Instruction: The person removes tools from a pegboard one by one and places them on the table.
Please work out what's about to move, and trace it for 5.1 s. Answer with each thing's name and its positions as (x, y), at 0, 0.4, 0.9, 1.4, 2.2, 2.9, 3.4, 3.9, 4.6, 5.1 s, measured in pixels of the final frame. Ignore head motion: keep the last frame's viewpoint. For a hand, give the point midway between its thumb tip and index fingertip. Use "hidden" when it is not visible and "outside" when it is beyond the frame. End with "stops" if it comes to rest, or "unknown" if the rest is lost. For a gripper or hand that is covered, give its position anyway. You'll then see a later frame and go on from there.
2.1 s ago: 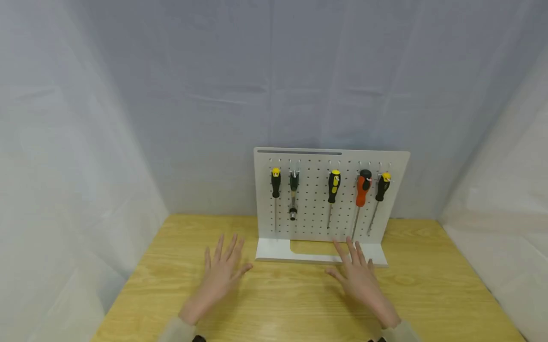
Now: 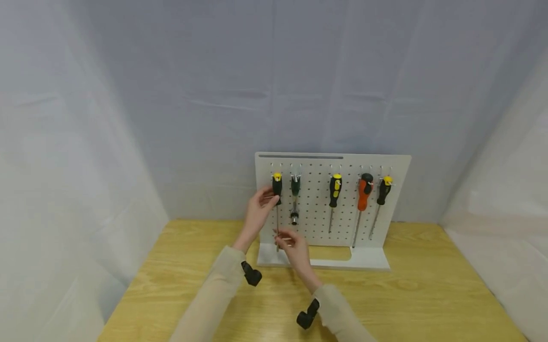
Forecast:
long black screwdriver with yellow cap: (277, 202) (277, 205) (276, 207) (277, 209) (271, 217) (256, 251) (253, 273) (250, 289) (253, 298) (254, 298)
left hand: (270, 192) (270, 193) (269, 194) (269, 196) (262, 200) (248, 233) (246, 255) (243, 269) (247, 277) (247, 278)
right hand: (270, 232) (271, 235) (269, 238) (269, 242) (264, 253) (250, 284) (245, 297) (241, 313) (242, 321) (243, 322)

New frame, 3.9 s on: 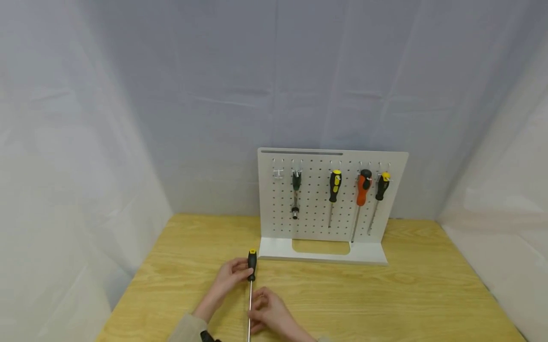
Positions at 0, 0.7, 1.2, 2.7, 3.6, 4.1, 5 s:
left hand: (245, 261) (248, 270) (249, 270) (246, 268) (249, 250) (263, 231) (280, 197)
right hand: (243, 302) (244, 310) (244, 311) (256, 307) (282, 256) (299, 224) (294, 201)

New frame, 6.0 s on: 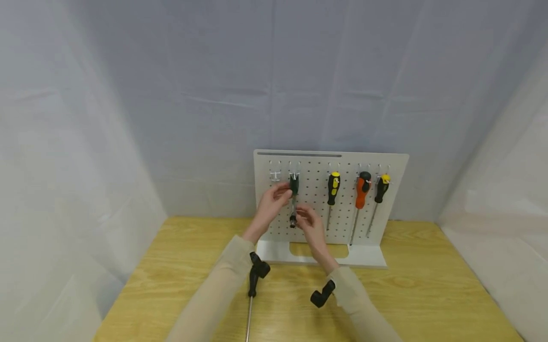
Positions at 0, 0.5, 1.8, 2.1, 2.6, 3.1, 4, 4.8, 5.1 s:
green-handled ratchet wrench: (294, 201) (294, 204) (296, 208) (295, 213) (296, 235) (292, 259) (283, 284) (281, 292) (280, 292)
left hand: (283, 187) (284, 187) (287, 190) (286, 195) (285, 212) (281, 233) (272, 259) (272, 268) (272, 269)
right hand: (289, 210) (290, 214) (292, 219) (291, 226) (291, 246) (287, 269) (278, 297) (276, 306) (276, 305)

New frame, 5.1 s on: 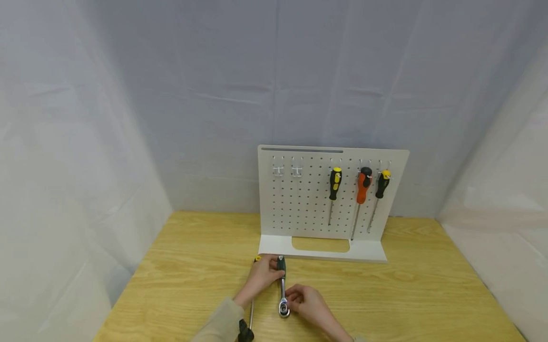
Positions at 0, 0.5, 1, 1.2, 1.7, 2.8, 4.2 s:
left hand: (275, 262) (274, 264) (273, 267) (273, 267) (271, 251) (293, 229) (313, 192)
right hand: (278, 297) (280, 296) (277, 301) (277, 301) (281, 286) (321, 235) (323, 210)

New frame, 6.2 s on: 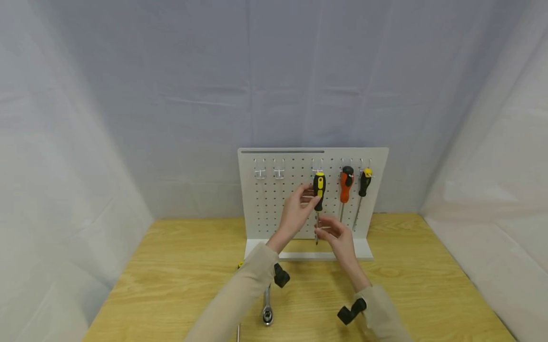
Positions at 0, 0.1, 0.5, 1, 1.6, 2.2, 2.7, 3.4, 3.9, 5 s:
black screwdriver with yellow handle patches: (319, 207) (318, 208) (314, 213) (306, 226) (301, 246) (298, 265) (296, 276) (295, 288) (295, 292) (293, 296)
left hand: (309, 191) (309, 191) (305, 196) (298, 205) (292, 221) (287, 241) (285, 252) (284, 263) (283, 266) (283, 269)
right hand: (308, 221) (308, 222) (305, 228) (297, 243) (292, 261) (290, 278) (288, 290) (287, 303) (288, 308) (286, 311)

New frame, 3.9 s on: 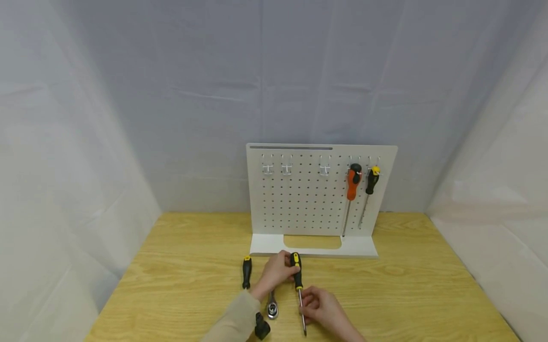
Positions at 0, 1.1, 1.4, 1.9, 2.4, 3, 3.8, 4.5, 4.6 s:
left hand: (288, 261) (288, 263) (288, 262) (288, 262) (286, 260) (283, 240) (302, 217) (322, 199) (323, 197)
right hand: (292, 301) (290, 304) (292, 303) (292, 302) (294, 301) (305, 280) (336, 232) (340, 212) (339, 212)

